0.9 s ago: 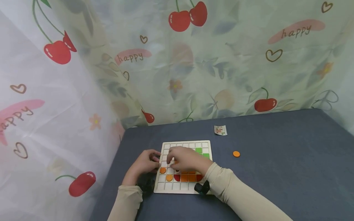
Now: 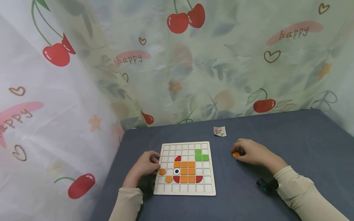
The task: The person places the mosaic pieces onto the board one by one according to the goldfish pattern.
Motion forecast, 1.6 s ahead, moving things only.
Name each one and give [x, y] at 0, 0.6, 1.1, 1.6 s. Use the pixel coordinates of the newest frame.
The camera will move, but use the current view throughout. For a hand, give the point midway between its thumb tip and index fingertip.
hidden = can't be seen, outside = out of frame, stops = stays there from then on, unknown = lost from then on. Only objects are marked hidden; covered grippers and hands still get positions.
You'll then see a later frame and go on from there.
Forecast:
orange round mosaic piece: [236, 155] [228, 153] [188, 154] [166, 157]
right hand: [231, 153] [225, 152] [187, 154] [166, 158]

